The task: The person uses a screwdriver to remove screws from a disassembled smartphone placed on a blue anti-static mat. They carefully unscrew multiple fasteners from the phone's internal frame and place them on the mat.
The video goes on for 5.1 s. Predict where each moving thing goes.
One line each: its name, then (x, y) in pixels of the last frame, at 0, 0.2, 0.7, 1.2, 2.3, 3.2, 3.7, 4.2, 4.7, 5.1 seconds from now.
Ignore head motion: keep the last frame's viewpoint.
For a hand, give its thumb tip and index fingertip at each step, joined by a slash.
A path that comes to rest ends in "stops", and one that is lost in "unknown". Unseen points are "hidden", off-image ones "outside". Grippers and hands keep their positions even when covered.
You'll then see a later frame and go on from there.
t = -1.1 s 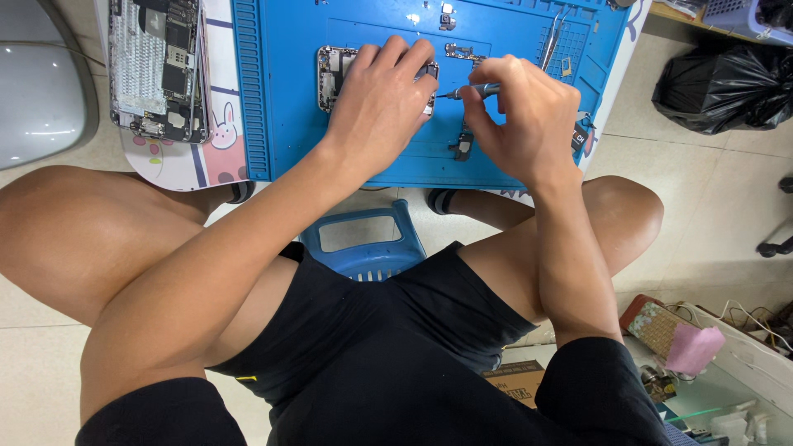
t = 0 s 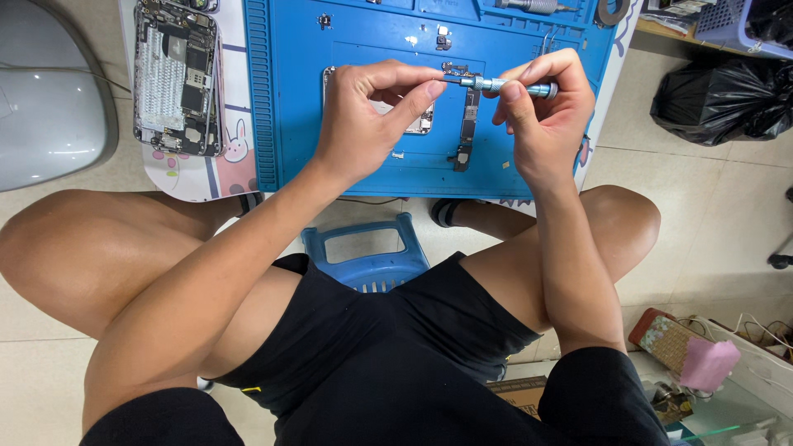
blue-silver precision screwdriver: (496, 84) (498, 85) (558, 85) (503, 127) (462, 136) (404, 179) (387, 172) (414, 164) (569, 93) (475, 92)
tiny screw: (444, 78) (445, 78) (451, 94) (456, 115) hidden hidden hidden hidden hidden hidden
left hand: (440, 86)/(448, 77) (439, 83)/(445, 79) (450, 95)/(451, 95) (452, 113)/(447, 119) (422, 109)/(415, 136) (354, 71)/(373, 92) (343, 83)/(360, 102) (347, 86)/(364, 105) (391, 98)/(399, 97) (421, 133)/(420, 92)
right hand: (508, 82)/(525, 82) (508, 82)/(526, 82) (603, 63)/(574, 77) (454, 117)/(464, 117) (448, 137)/(447, 132) (412, 172)/(414, 170) (415, 163)/(412, 176) (415, 156)/(417, 159) (603, 89)/(572, 84) (464, 87)/(468, 88)

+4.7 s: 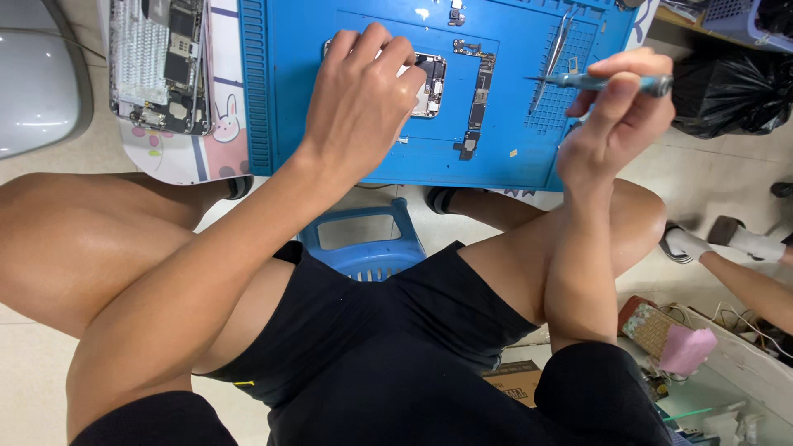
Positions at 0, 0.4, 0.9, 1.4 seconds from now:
blue-silver precision screwdriver: (595, 82) (489, 77) (481, 76) (481, 75)
left hand: (397, 79)/(405, 79) (426, 118)/(428, 73) (422, 114)/(430, 76) (420, 113)/(432, 79)
right hand: (635, 79)/(596, 72) (479, 70)/(481, 72) (469, 70)/(476, 69) (468, 67)/(477, 70)

